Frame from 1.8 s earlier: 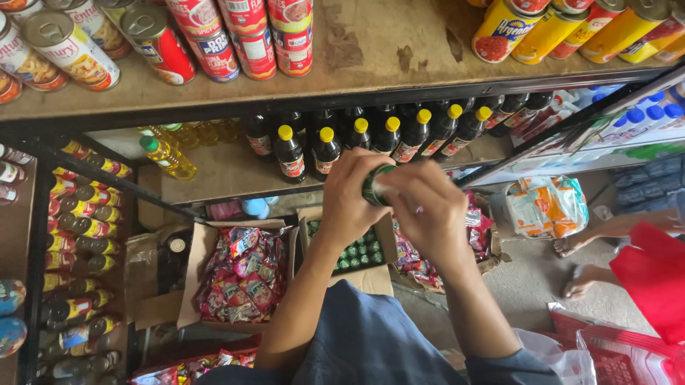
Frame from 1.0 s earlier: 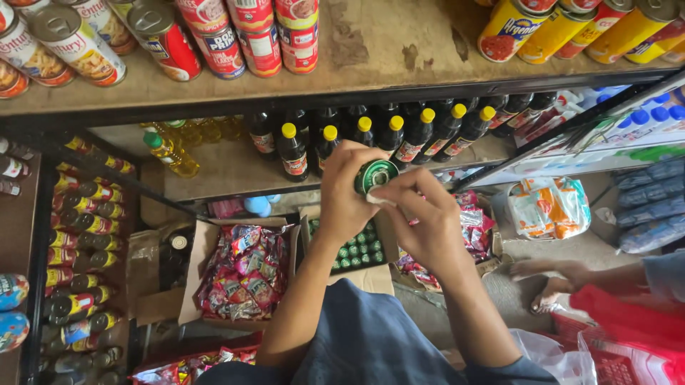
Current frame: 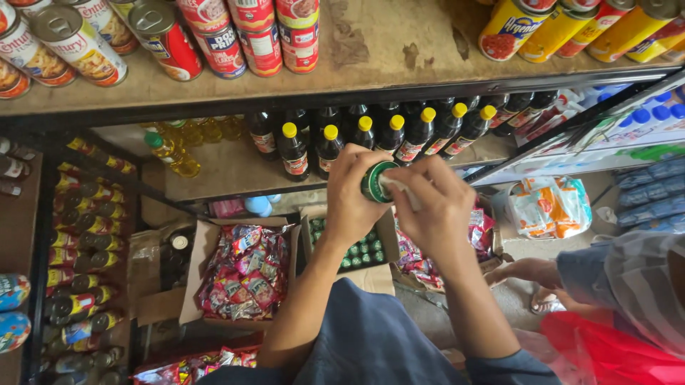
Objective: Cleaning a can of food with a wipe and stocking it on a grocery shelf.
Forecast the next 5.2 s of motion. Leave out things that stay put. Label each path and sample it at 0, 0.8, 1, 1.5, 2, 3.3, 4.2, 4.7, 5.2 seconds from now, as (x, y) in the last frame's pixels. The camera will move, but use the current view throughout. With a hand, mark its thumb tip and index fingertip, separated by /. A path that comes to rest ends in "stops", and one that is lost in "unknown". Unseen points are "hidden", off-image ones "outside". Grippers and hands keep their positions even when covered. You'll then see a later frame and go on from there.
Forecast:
green sardine can: (378, 182) (378, 182) (380, 182) (381, 179) (378, 178) (315, 183) (424, 166) (447, 186) (397, 177)
crumpled white wipe: (392, 181) (380, 184) (394, 171) (404, 183) (380, 191) (335, 205) (444, 198) (479, 192) (412, 178)
left hand: (396, 185)/(393, 159) (391, 186)/(393, 161) (391, 185)/(392, 157) (389, 179)/(388, 158) (382, 188)/(384, 159) (290, 162)/(308, 152) (412, 151)/(427, 151) (447, 163)/(433, 167) (386, 152)/(380, 163)
right hand: (394, 181)/(387, 176) (385, 183)/(376, 182) (396, 166)/(393, 166) (398, 185)/(402, 182) (382, 193)/(375, 192) (342, 218)/(333, 218) (445, 204)/(446, 204) (491, 197)/(475, 197) (423, 177)/(415, 181)

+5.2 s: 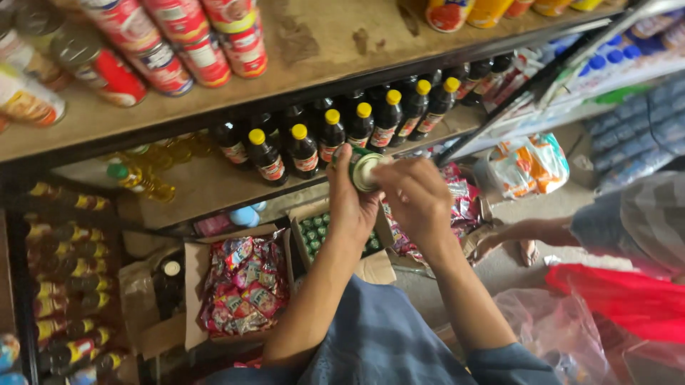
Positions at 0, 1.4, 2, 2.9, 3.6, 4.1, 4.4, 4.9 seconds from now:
green sardine can: (363, 170) (339, 173) (347, 172) (350, 173) (341, 173) (352, 175) (333, 133) outside
crumpled white wipe: (369, 171) (336, 189) (337, 175) (344, 176) (341, 188) (350, 175) (364, 162) (364, 52)
left hand: (347, 148)/(344, 158) (323, 144)/(321, 155) (329, 155)/(331, 167) (332, 149)/(331, 161) (322, 147)/(322, 163) (338, 152)/(340, 162) (335, 110)/(315, 106) outside
right hand: (381, 168)/(373, 174) (346, 188)/(340, 194) (345, 172)/(340, 181) (355, 172)/(348, 178) (351, 184)/(344, 188) (358, 172)/(353, 174) (366, 168)/(367, 162) (360, 51)/(367, 44)

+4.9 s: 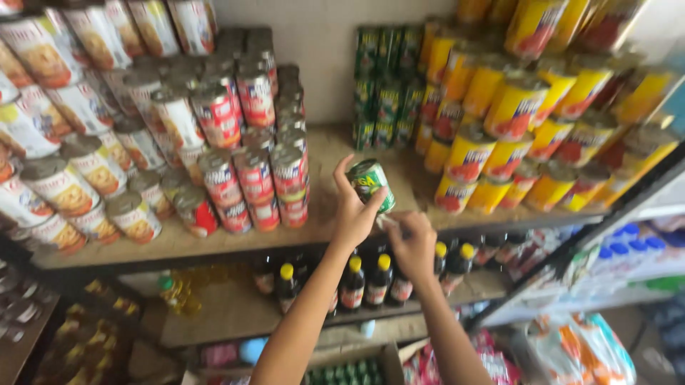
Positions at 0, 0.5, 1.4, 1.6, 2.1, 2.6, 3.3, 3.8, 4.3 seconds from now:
green sardine can: (370, 185) (365, 108) (376, 143) hidden hidden hidden hidden hidden hidden
green sardine can: hidden hidden hidden hidden hidden (404, 362) (416, 326) (445, 362) (435, 332)
crumpled white wipe: (386, 222) (384, 201) (414, 230) (418, 292) outside outside outside (484, 376) (460, 340)
left hand: (383, 187)/(346, 154) (374, 120)/(354, 95) (415, 263)/(407, 227) (424, 306)/(420, 278) outside (409, 372)/(408, 356) (410, 336)/(406, 311) (456, 373)/(436, 340) (424, 318)/(415, 307)
right hand: (384, 222)/(389, 218) (387, 200)/(383, 201) (414, 227)/(427, 213) (422, 286)/(428, 274) outside outside outside (480, 384)/(488, 359) (449, 353)/(438, 355)

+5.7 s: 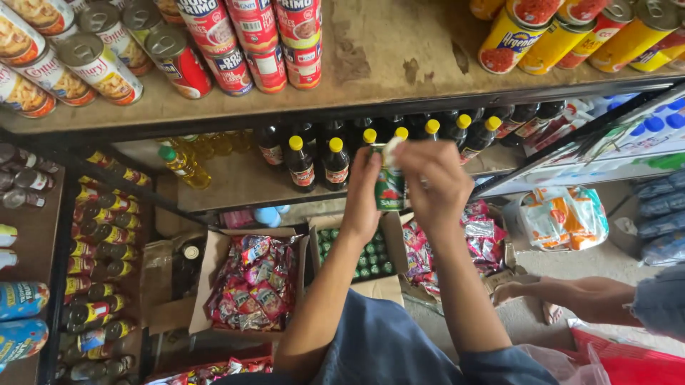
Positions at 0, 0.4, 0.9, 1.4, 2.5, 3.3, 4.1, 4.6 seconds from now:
green sardine can: (389, 182) (385, 180) (380, 168) (368, 163) (386, 179) (376, 174) (377, 165) (378, 172)
crumpled white wipe: (392, 151) (387, 148) (379, 172) (369, 190) (390, 145) (379, 153) (384, 177) (375, 159)
left hand: (375, 157)/(386, 151) (378, 151)/(385, 146) (363, 151)/(358, 147) (359, 146)/(369, 132) (381, 154)/(384, 139) (369, 147)/(369, 137) (361, 143)/(359, 138) (362, 149)/(371, 137)
right hand: (400, 154)/(389, 160) (397, 152)/(389, 157) (385, 176)/(378, 181) (374, 192)/(371, 194) (392, 149)/(391, 148) (384, 155)/(383, 158) (383, 175)/(381, 182) (382, 160)/(380, 163)

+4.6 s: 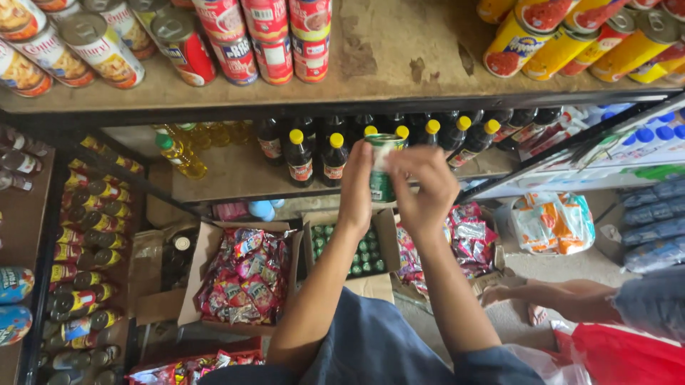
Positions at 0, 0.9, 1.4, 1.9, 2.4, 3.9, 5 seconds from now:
crumpled white wipe: (383, 158) (387, 151) (389, 148) (389, 146) (380, 161) (378, 192) (383, 148)
right hand: (390, 159)/(388, 162) (385, 154)/(388, 153) (389, 151)/(390, 151) (394, 151)/(391, 152) (380, 166)/(380, 167) (380, 198)/(383, 198) (382, 150)/(385, 150)

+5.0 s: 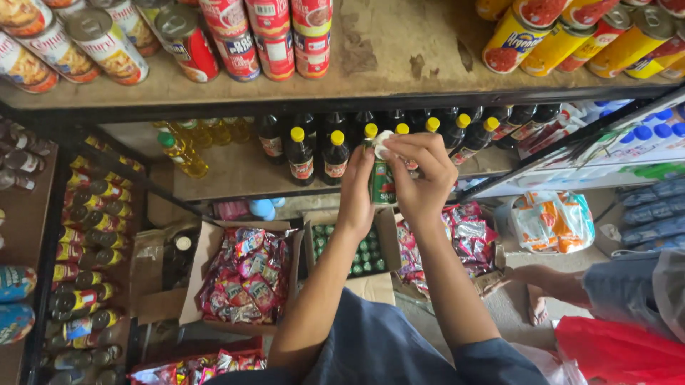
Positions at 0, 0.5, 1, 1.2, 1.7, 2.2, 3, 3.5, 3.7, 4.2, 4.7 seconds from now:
green sardine can: (382, 174) (382, 178) (376, 173) (368, 161) (374, 163) (379, 168) (370, 160) (382, 147) (394, 158) (401, 109) (404, 68)
crumpled white wipe: (383, 144) (384, 144) (382, 155) (369, 191) (376, 174) (383, 164) (374, 189) (390, 168) (411, 129) (421, 93) (420, 58)
left hand: (373, 150)/(380, 142) (377, 154)/(383, 143) (365, 154)/(376, 144) (364, 142)/(363, 137) (369, 138)/(370, 134) (370, 152)/(369, 146) (373, 135)/(357, 135) (373, 130)/(384, 128) (386, 132)/(399, 129) (432, 128)/(415, 80) (416, 81)/(410, 41)
right hand: (382, 146)/(385, 147) (383, 148)/(386, 149) (384, 158)/(384, 160) (370, 195)/(373, 193) (381, 179)/(380, 183) (390, 167)/(390, 174) (376, 196)/(378, 194) (388, 175)/(394, 170) (408, 136)/(413, 131) (424, 98)/(427, 90) (424, 63)/(417, 46)

